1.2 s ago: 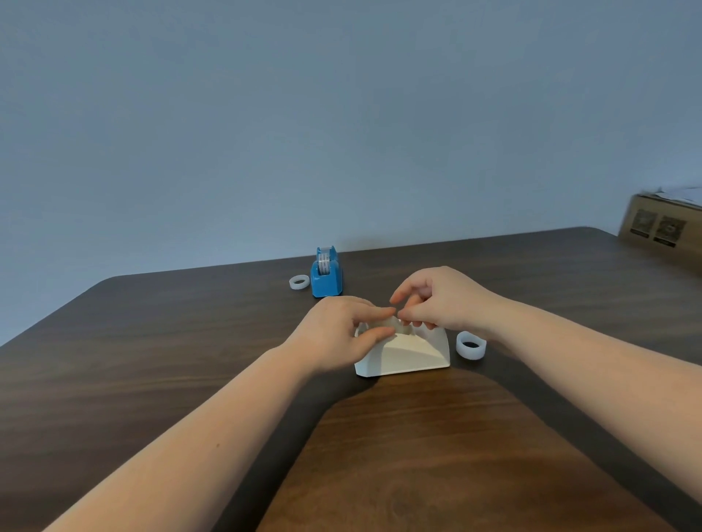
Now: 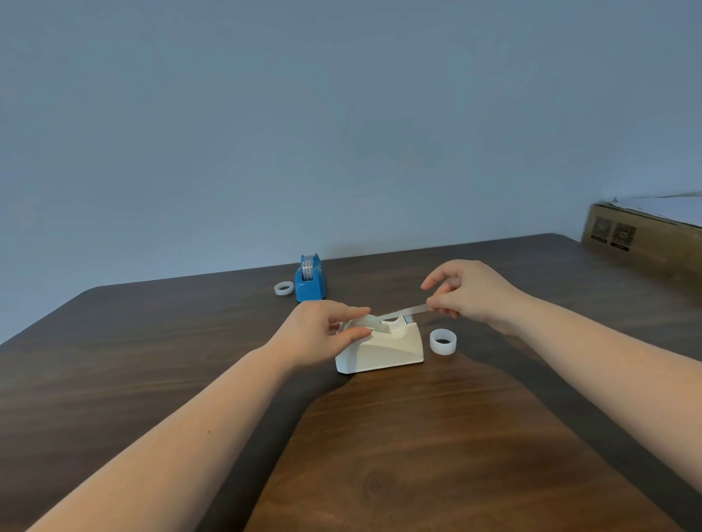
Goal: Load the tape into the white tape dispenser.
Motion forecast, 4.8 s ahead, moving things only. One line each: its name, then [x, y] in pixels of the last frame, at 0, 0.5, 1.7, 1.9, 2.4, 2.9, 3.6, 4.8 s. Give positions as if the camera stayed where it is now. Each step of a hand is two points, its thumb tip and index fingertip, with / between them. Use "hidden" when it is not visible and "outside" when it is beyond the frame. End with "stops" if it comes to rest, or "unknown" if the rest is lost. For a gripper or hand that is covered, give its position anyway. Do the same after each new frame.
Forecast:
white tape dispenser with tape: [380, 344] [379, 345] [376, 345] [376, 345] [373, 344] [380, 331] [380, 300] [376, 273]
wide white tape core ring: [443, 342] [443, 342] [443, 342] [443, 342] [446, 338] [437, 331] [425, 303] [410, 275]
left hand: [368, 328]/[370, 303] [368, 328]/[369, 305] [368, 333]/[365, 307] [361, 340]/[360, 313] [384, 353]/[352, 336] [388, 342]/[361, 330] [388, 306]/[367, 301] [380, 277]/[362, 266]
right hand: [432, 304]/[423, 291] [433, 318]/[427, 303] [419, 322]/[419, 311] [428, 319]/[429, 316] [440, 348]/[435, 323] [428, 333]/[428, 310] [422, 302]/[430, 300] [402, 276]/[411, 265]

